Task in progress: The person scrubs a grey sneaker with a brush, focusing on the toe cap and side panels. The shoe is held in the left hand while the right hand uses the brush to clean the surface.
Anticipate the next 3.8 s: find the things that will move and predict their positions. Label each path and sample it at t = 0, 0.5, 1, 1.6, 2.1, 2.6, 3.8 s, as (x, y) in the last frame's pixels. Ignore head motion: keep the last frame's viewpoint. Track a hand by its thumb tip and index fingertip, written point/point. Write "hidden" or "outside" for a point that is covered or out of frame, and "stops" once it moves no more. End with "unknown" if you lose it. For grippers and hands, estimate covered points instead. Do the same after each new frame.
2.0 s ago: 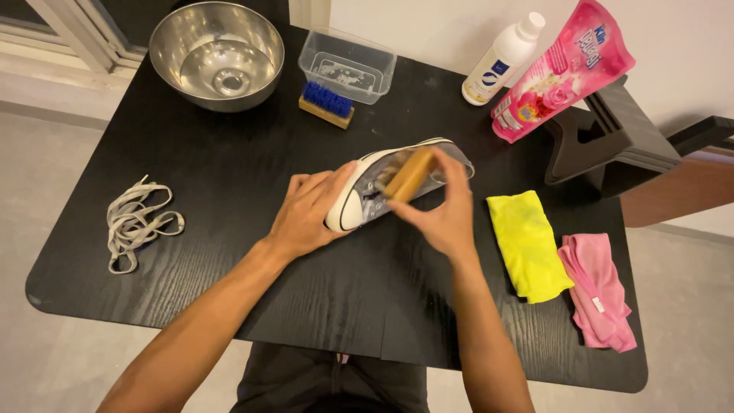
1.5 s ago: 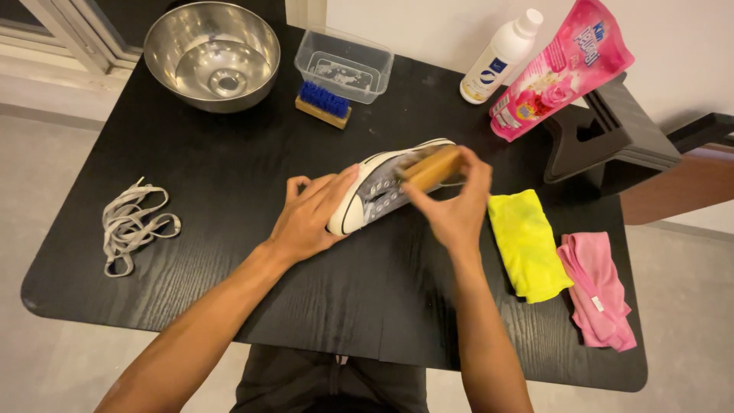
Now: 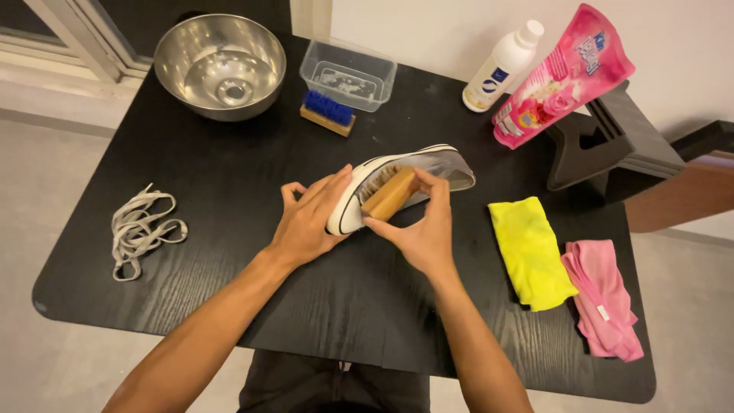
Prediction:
grey canvas sneaker: (397, 185) (395, 182) (395, 183) (386, 181) (383, 182) (367, 180) (370, 186)
wooden brush with brown bristles: (389, 193) (387, 190) (414, 178) (467, 170) (465, 166) (468, 162) (425, 171)
left hand: (350, 223)/(350, 176) (350, 225)/(350, 177) (352, 226)/(356, 180) (333, 215)/(348, 179) (336, 222)/(346, 173) (320, 222)/(320, 155) (323, 223)/(328, 166)
right hand: (364, 227)/(416, 172) (362, 227)/(413, 166) (384, 203)/(445, 160) (446, 181)/(497, 149) (461, 170)/(483, 149) (468, 174)/(484, 151) (422, 185)/(421, 160)

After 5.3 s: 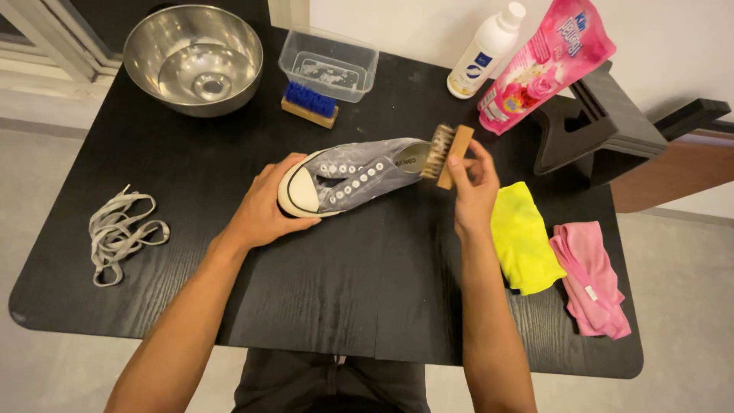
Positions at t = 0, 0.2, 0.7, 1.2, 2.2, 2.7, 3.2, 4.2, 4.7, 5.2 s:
wooden brush with brown bristles: (450, 156) (454, 160) (396, 169) (395, 169) (358, 183) (357, 195) (348, 176) (375, 170) (370, 172) (365, 177)
left hand: (317, 228)/(303, 158) (319, 229)/(306, 161) (325, 229)/(309, 164) (329, 230)/(310, 164) stops
right hand: (452, 156)/(473, 141) (452, 162)/(485, 147) (384, 182)/(414, 163) (388, 185)/(406, 166) (353, 198)/(360, 170) (356, 210)/(351, 187) (352, 192)/(350, 168) (377, 186)/(371, 169) (373, 188)/(369, 169) (368, 194)/(366, 180)

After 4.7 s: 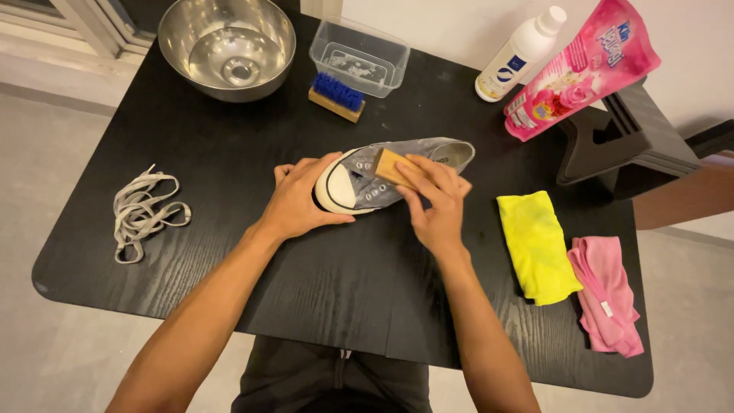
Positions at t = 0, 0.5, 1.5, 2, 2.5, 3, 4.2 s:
grey canvas sneaker: (390, 173) (391, 172) (395, 180) (395, 180) (394, 177) (394, 179) (404, 181)
wooden brush with brown bristles: (398, 170) (392, 175) (395, 175) (384, 186) (382, 194) (407, 176) (410, 168)
left hand: (354, 226)/(340, 154) (352, 224)/(339, 156) (353, 227)/(351, 179) (354, 228)/(351, 175) (354, 229)/(336, 156) (353, 229)/(335, 157) (361, 231)/(337, 139)
right hand: (399, 186)/(397, 167) (394, 192)/(394, 177) (390, 191)/(401, 176) (384, 200)/(390, 186) (376, 212)/(379, 187) (399, 194)/(408, 173) (404, 180)/(425, 164)

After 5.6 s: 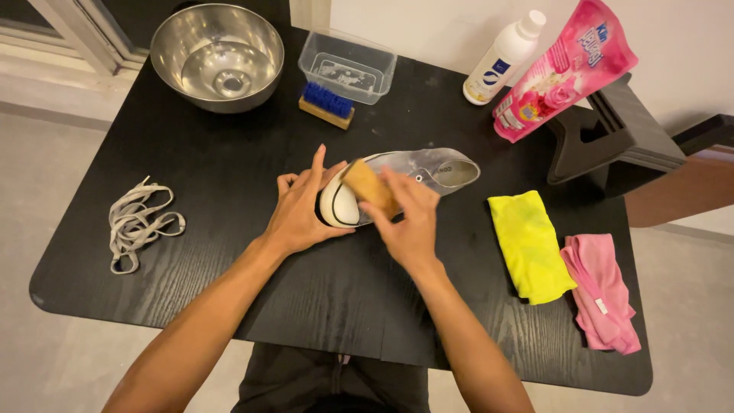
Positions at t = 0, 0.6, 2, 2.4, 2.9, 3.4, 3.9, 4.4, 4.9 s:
wooden brush with brown bristles: (370, 188) (371, 192) (384, 199) (378, 210) (363, 200) (385, 199) (383, 195) (388, 190) (382, 180)
right hand: (362, 205)/(381, 168) (366, 213)/(369, 178) (390, 215)/(381, 188) (386, 222)/(376, 197) (367, 217)/(364, 188) (390, 217)/(385, 188) (386, 214)/(383, 183) (389, 208)/(388, 177) (385, 202)/(387, 171)

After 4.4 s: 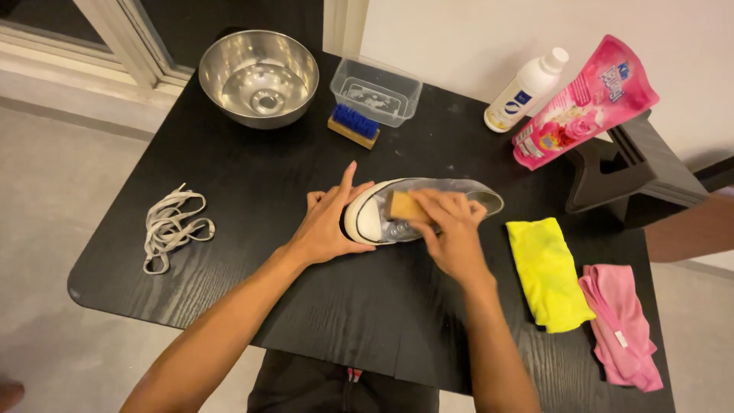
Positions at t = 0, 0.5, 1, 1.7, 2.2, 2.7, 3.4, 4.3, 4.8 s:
wooden brush with brown bristles: (411, 208) (405, 198) (386, 217) (471, 193) (431, 202) (409, 208) (460, 199) stops
left hand: (373, 254)/(354, 163) (374, 254)/(357, 165) (373, 255)/(356, 167) (368, 250)/(363, 171) (371, 246)/(376, 187) (371, 244)/(376, 189) (369, 243)/(359, 181) (371, 245)/(356, 184) (372, 247)/(357, 191)
right hand: (411, 225)/(412, 196) (408, 219)/(411, 190) (387, 236)/(385, 210) (461, 204)/(484, 184) (417, 217)/(440, 188) (396, 225)/(417, 194) (446, 213)/(469, 191) stops

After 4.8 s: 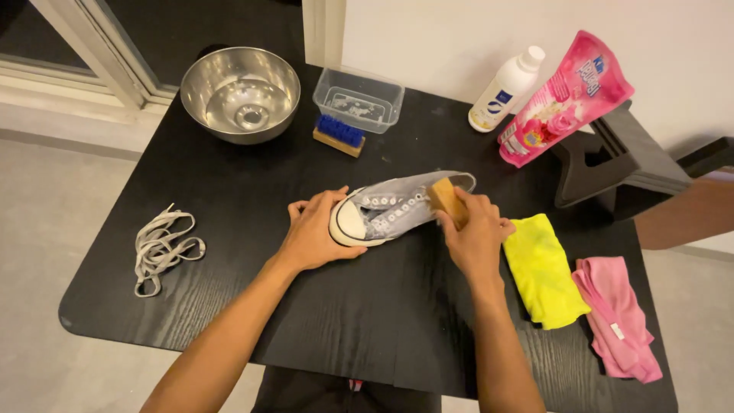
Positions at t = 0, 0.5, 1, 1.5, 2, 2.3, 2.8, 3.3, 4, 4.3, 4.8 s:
wooden brush with brown bristles: (447, 202) (389, 228) (409, 219) (387, 227) (380, 231) (378, 232) (381, 232) (388, 230) (410, 226) (403, 232) (420, 223)
left hand: (364, 256)/(346, 201) (367, 263)/(350, 196) (366, 260)/(347, 196) (369, 269)/(354, 194) (375, 267)/(359, 221) (369, 257)/(357, 221) (366, 256)/(361, 210) (363, 257)/(353, 192) (360, 260)/(343, 185) (362, 261)/(344, 193) (360, 264)/(344, 197)
right hand: (439, 217)/(457, 193) (382, 251)/(389, 211) (403, 241)/(412, 206) (393, 247)/(386, 217) (391, 248)/(376, 220) (391, 251)/(376, 221) (391, 248)/(381, 221) (389, 250)/(398, 222) (403, 243)/(413, 217) (405, 247)/(405, 218) (419, 240)/(423, 212)

